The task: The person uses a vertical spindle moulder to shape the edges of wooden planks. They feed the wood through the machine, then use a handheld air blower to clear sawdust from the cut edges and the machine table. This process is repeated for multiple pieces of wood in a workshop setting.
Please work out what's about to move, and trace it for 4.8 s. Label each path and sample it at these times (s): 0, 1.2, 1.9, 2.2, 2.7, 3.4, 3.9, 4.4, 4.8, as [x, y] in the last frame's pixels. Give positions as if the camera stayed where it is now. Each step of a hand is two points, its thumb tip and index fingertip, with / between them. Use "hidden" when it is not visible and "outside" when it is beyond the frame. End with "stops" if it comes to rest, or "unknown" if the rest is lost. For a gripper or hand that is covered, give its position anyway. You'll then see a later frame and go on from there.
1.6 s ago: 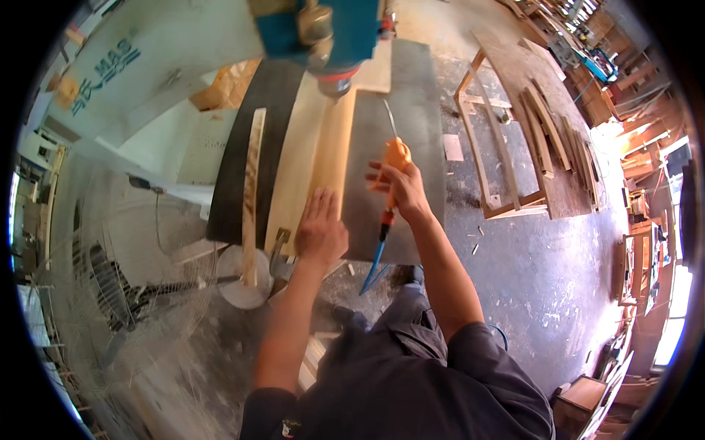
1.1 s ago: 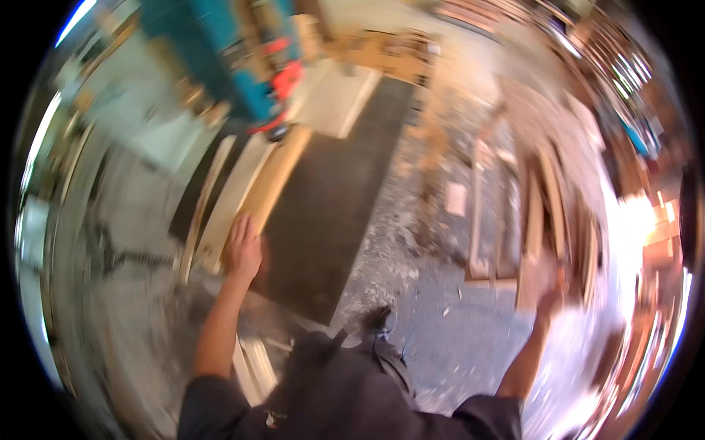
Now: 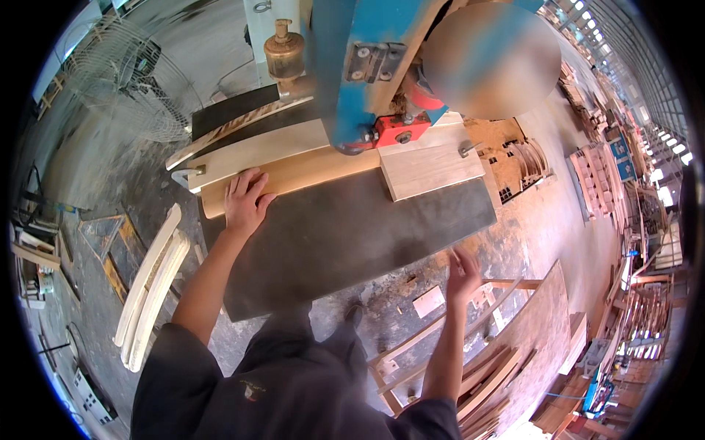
left hand: [270, 194]/[265, 176] [253, 201]/[211, 183] [253, 203]/[211, 185] [253, 205]/[211, 187] stops
right hand: [454, 261]/[457, 253] [368, 169]/[368, 149] [368, 170]/[368, 152] [369, 171]/[368, 152] [370, 173]/[369, 155] stops

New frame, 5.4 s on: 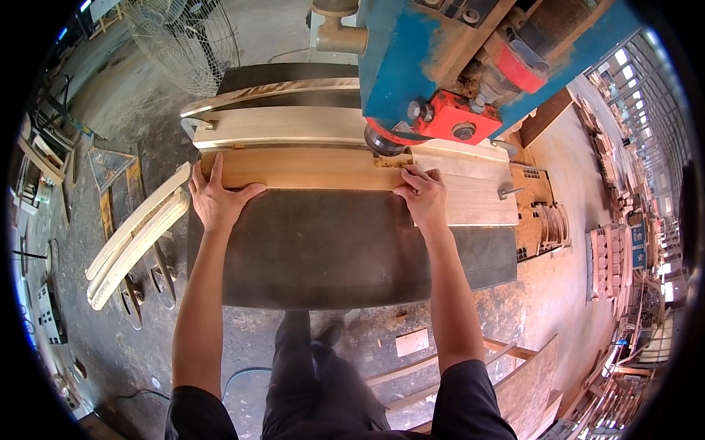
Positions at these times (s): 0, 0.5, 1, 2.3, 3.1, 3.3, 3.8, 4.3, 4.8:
curved wooden plank: [305, 168] [305, 169] [305, 170] [302, 171] [283, 253] [283, 296] [373, 392] [403, 429] outside
left hand: [260, 188]/[220, 153] [259, 188]/[219, 154] [260, 188]/[219, 154] [248, 194]/[212, 163] [233, 250]/[240, 226] [232, 291]/[244, 281] [356, 370]/[355, 382] [400, 394]/[395, 399] outside
right hand: [398, 190]/[402, 171] [397, 191]/[402, 170] [398, 191]/[402, 171] [388, 191]/[394, 172] [374, 280]/[381, 270] [379, 338]/[387, 331] [349, 386]/[382, 384] [355, 438]/outside outside

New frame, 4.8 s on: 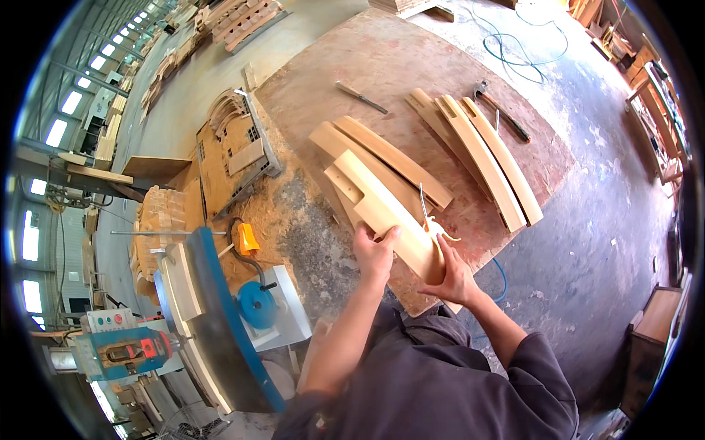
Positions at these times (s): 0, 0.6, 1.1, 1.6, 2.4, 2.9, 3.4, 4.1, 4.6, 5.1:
orange air blow gun with blue hose: [434, 230] [434, 230] [434, 230] [434, 230] [434, 230] [434, 230] [451, 217] [261, 363] [254, 378] [251, 377]
curved wooden plank: [388, 217] [416, 219] [432, 198] [452, 173] stops
curved wooden plank: [394, 161] [394, 161] [394, 161] [375, 152] [378, 139] [256, 352] [248, 375] [231, 382] [232, 384] [225, 382]
left hand: [397, 226]/[381, 216] [373, 185]/[374, 188] [363, 195]/[377, 201] [358, 307]/[362, 307] [349, 307]/[343, 299] [274, 367]/[261, 354] [272, 392]/[247, 390] [257, 395]/[241, 392] [246, 391]/[232, 388] [245, 394]/[230, 390]
right hand: [423, 289]/[438, 237] [458, 280]/[460, 243] [454, 259]/[459, 232] [422, 190]/[423, 186] [423, 212]/[426, 180] [413, 250]/[416, 229] [444, 226]/[454, 212] [270, 369]/[264, 360] [261, 383]/[259, 375] [253, 383]/[255, 376]

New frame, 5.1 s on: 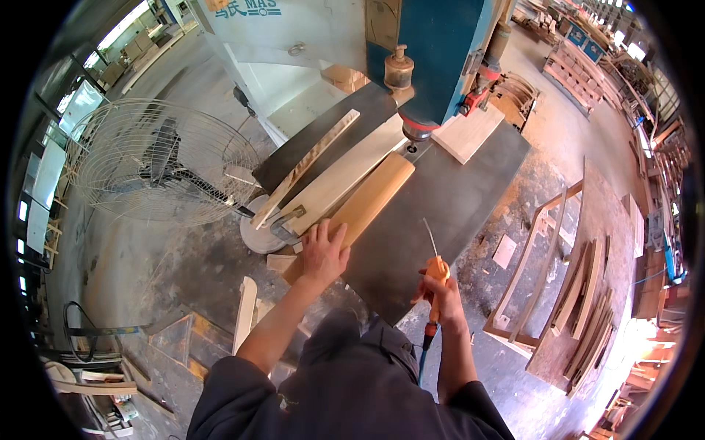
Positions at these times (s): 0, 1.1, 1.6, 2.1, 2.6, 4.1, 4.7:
orange air blow gun with blue hose: [437, 273] [398, 247] [376, 249] [386, 248] [370, 229] [390, 214] [394, 213]
curved wooden plank: [356, 214] [365, 238] [357, 231] [374, 242] [355, 215] [368, 201] [371, 198]
thin wooden spacer strip: [305, 166] [350, 201] [357, 189] [365, 181] [371, 174] stops
left hand: [347, 249]/[344, 225] [315, 235]/[317, 219] [328, 217]/[333, 204] [332, 215]/[337, 203] [317, 278]/[320, 245] [350, 239]/[355, 209] [350, 242]/[355, 212]
right hand: [426, 276]/[421, 270] [384, 242]/[389, 240] [364, 249]/[369, 256] [375, 249]/[388, 245] [358, 228]/[363, 228] [381, 210]/[382, 210] [384, 208]/[385, 211]

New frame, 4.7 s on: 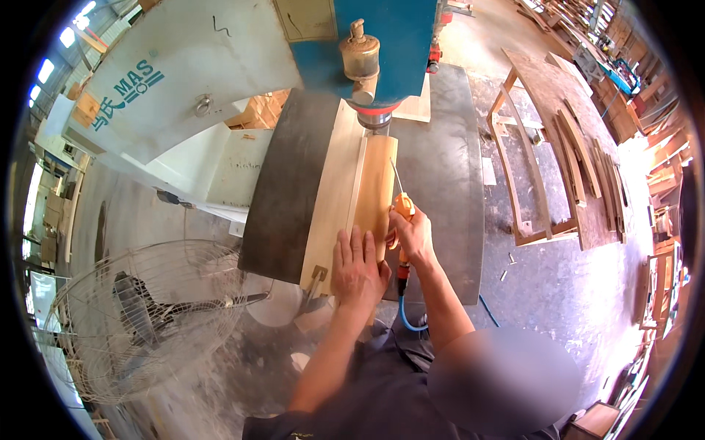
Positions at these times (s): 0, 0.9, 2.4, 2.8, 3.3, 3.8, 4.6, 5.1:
orange air blow gun with blue hose: [403, 209] [405, 198] [412, 182] [412, 175] [403, 170] [394, 176] [400, 176] [378, 234]
curved wooden plank: [372, 209] [378, 205] [379, 196] [379, 191] [375, 190] [375, 191] [373, 191] [368, 226]
left hand: [383, 263]/[367, 233] [387, 256]/[371, 224] [391, 236]/[375, 206] [389, 230]/[375, 201] [383, 229]/[369, 199] [379, 236]/[365, 205] [380, 231]/[367, 200] [376, 274]/[365, 246]
right hand: [392, 211]/[393, 212] [396, 204]/[396, 206] [399, 183]/[401, 191] [401, 182]/[401, 185] [393, 178]/[393, 183] [392, 183]/[388, 188] [394, 182]/[391, 181] [373, 242]/[374, 231]

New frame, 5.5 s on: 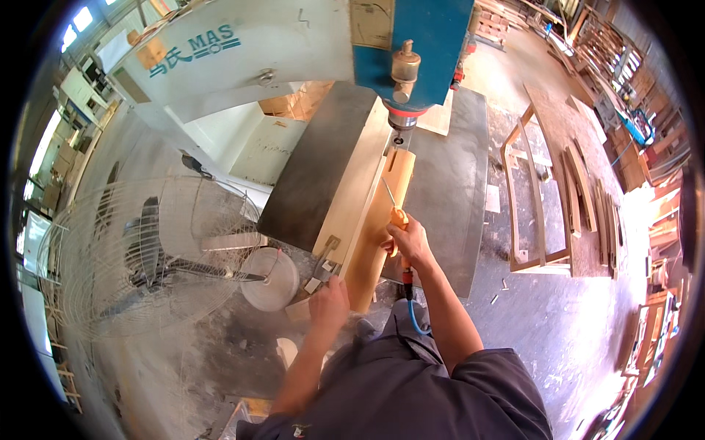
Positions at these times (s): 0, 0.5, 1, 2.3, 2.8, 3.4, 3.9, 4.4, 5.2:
orange air blow gun with blue hose: [398, 221] [397, 218] [396, 215] [408, 193] [410, 188] [413, 185] [411, 185] [413, 182] [413, 176]
curved wooden plank: [378, 229] [376, 228] [374, 222] [382, 210] [383, 205] [384, 204] [384, 199] [386, 196] [386, 188]
thin wooden spacer strip: [361, 222] [302, 202] [295, 205] stops
left hand: [344, 285]/[337, 286] [293, 260]/[289, 263] [372, 288]/[368, 258] [374, 279]/[373, 255] [378, 273]/[376, 250] [382, 266]/[378, 244] [385, 261]/[380, 236] [386, 253]/[382, 231] [389, 247]/[384, 224]
right hand: [390, 227]/[390, 224] [390, 223]/[390, 219] [387, 220]/[388, 217] [401, 196]/[401, 203] [402, 191]/[403, 198] [404, 189]/[405, 196] [403, 189]/[404, 197] [405, 185]/[406, 193] [404, 181]/[406, 188]

